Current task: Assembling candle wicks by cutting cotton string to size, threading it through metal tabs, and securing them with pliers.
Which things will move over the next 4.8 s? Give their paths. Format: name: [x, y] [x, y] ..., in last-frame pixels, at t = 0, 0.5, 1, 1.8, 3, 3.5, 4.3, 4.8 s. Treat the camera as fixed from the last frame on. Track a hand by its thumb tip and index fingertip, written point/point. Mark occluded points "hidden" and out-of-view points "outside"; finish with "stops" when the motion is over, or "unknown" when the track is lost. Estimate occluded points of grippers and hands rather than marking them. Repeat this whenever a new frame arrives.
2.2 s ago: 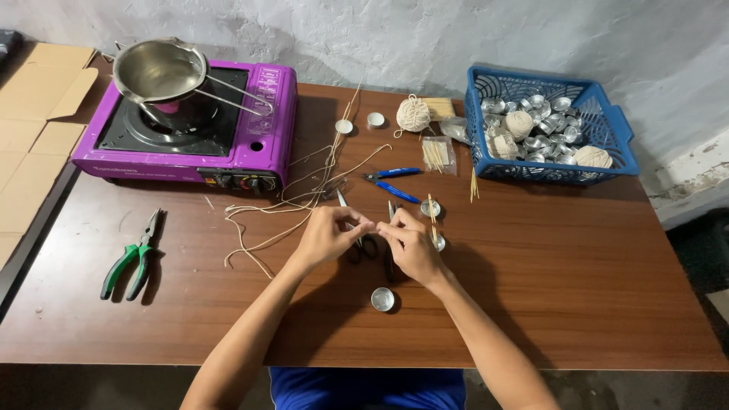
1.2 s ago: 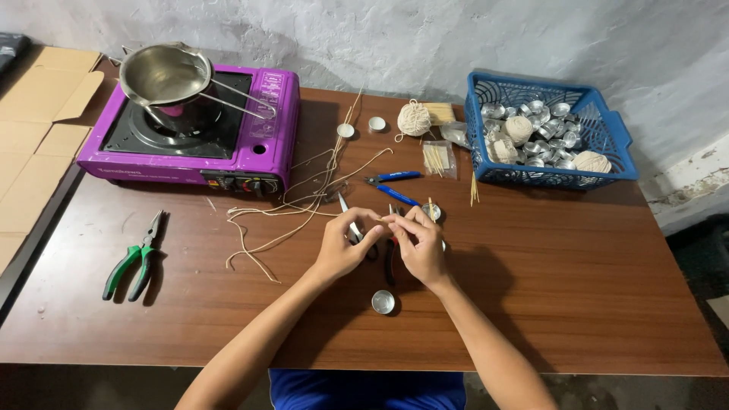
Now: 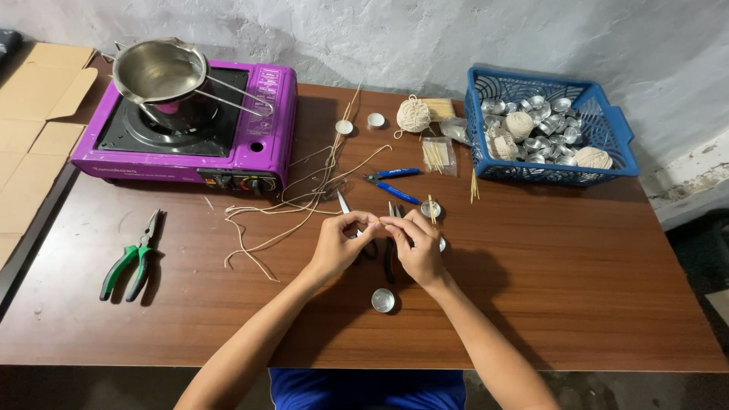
left hand: [385, 225]/[383, 222] [381, 226]/[382, 221] [381, 230]/[380, 223] [385, 231]/[383, 226] [385, 234]/[381, 227] [373, 231]/[363, 228] [375, 233]/[369, 217] [374, 230]/[372, 215]

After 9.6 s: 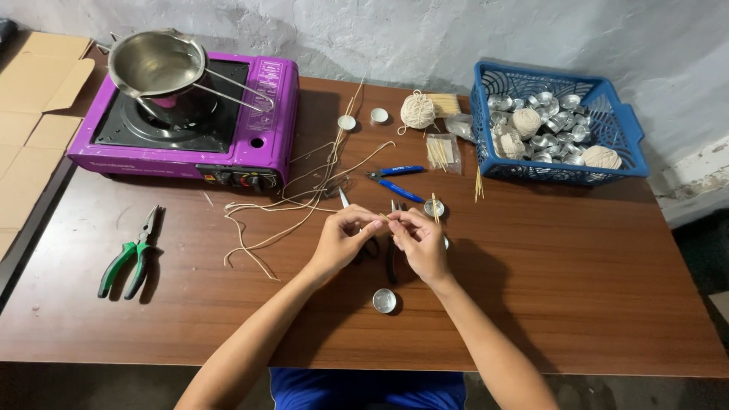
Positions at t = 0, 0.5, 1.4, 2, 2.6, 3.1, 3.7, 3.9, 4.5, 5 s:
red and black needle-nose pliers: [393, 245] [393, 245] [393, 245] [393, 245] [396, 240] [389, 236] [381, 235] stops
pair of wooden toothpicks: [385, 219] [382, 222] [382, 224] [373, 218] [365, 208] [363, 201] [361, 201] [361, 201] [366, 199] [361, 205]
left hand: [383, 225]/[384, 218] [381, 224]/[379, 219] [380, 223]/[378, 221] [366, 209]/[367, 207] [363, 209]/[368, 203] [357, 203]/[341, 199] [357, 202]/[339, 198] [357, 202]/[338, 197] [366, 200]/[366, 194] [371, 208]/[367, 197]
right hand: [392, 222]/[387, 219] [388, 223]/[382, 218] [384, 225]/[380, 220] [394, 230]/[402, 227] [384, 261]/[407, 250] [405, 244]/[412, 252] [393, 245]/[397, 244] [393, 248]/[395, 239] [391, 236]/[396, 250] [393, 237]/[392, 249]

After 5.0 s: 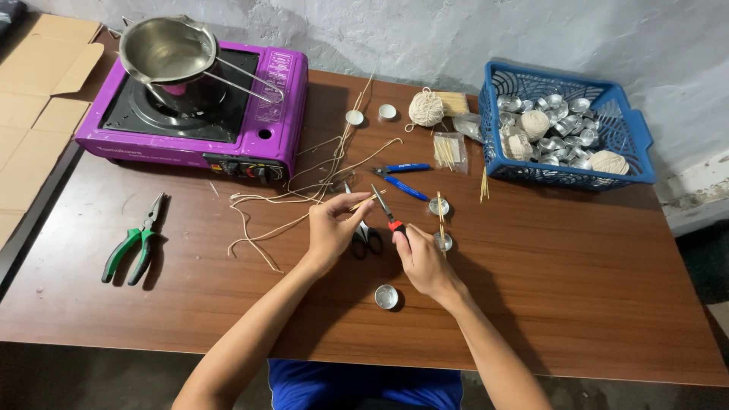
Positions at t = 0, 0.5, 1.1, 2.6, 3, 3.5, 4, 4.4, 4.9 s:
pair of wooden toothpicks: [368, 200] [367, 197] [368, 196] [378, 188] [378, 192] stops
left hand: [378, 204]/[375, 193] [369, 199]/[370, 194] [370, 194]/[368, 192] [339, 204]/[342, 198] [344, 224]/[345, 213] [360, 196]/[359, 195] [356, 193]/[359, 192] [357, 193]/[359, 187] [359, 194]/[360, 186]

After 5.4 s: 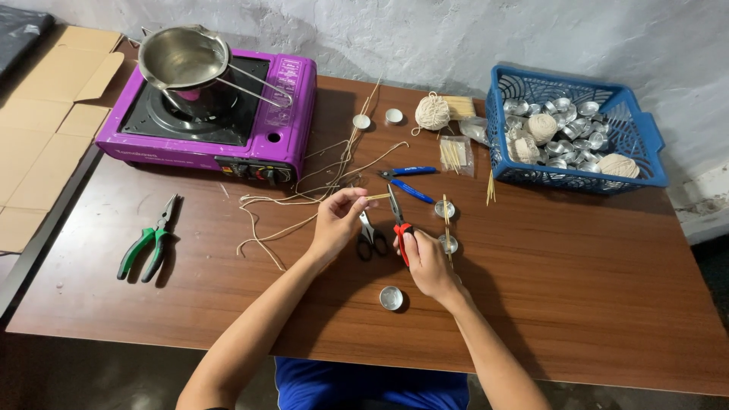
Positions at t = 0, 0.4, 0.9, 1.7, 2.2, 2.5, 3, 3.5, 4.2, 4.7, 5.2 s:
left hand: [367, 197]/[368, 190] [371, 202]/[368, 193] [366, 203]/[367, 194] [371, 205]/[369, 199] [372, 204]/[371, 200] [373, 205]/[370, 202] [371, 206]/[372, 201] [375, 206]/[375, 202] [371, 208]/[370, 205] [367, 208]/[364, 210] [367, 207]/[362, 212]
right hand: [408, 232]/[397, 247] [406, 235]/[398, 249] [408, 234]/[402, 247] [403, 237]/[406, 252] [403, 237]/[405, 251] [403, 238]/[409, 252] [401, 240]/[409, 254] stops

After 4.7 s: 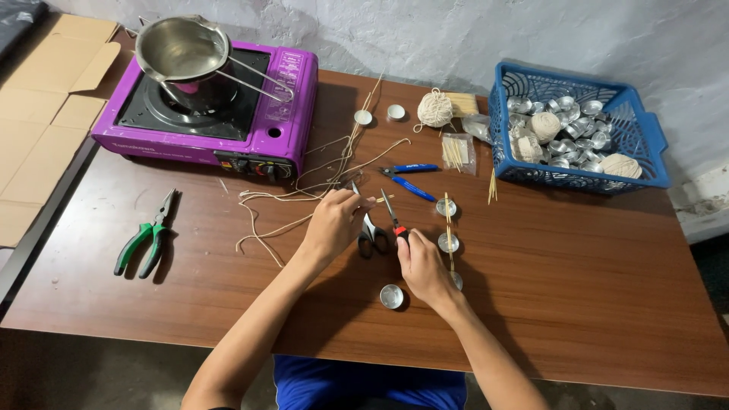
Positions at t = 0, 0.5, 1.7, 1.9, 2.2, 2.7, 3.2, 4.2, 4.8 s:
left hand: [369, 206]/[366, 207] [369, 204]/[364, 210] [370, 203]/[366, 208] [371, 204]/[368, 208] [371, 203]/[370, 203] [374, 200]/[373, 200] [374, 200]/[375, 201] [367, 201]/[371, 199] [364, 194]/[365, 190]

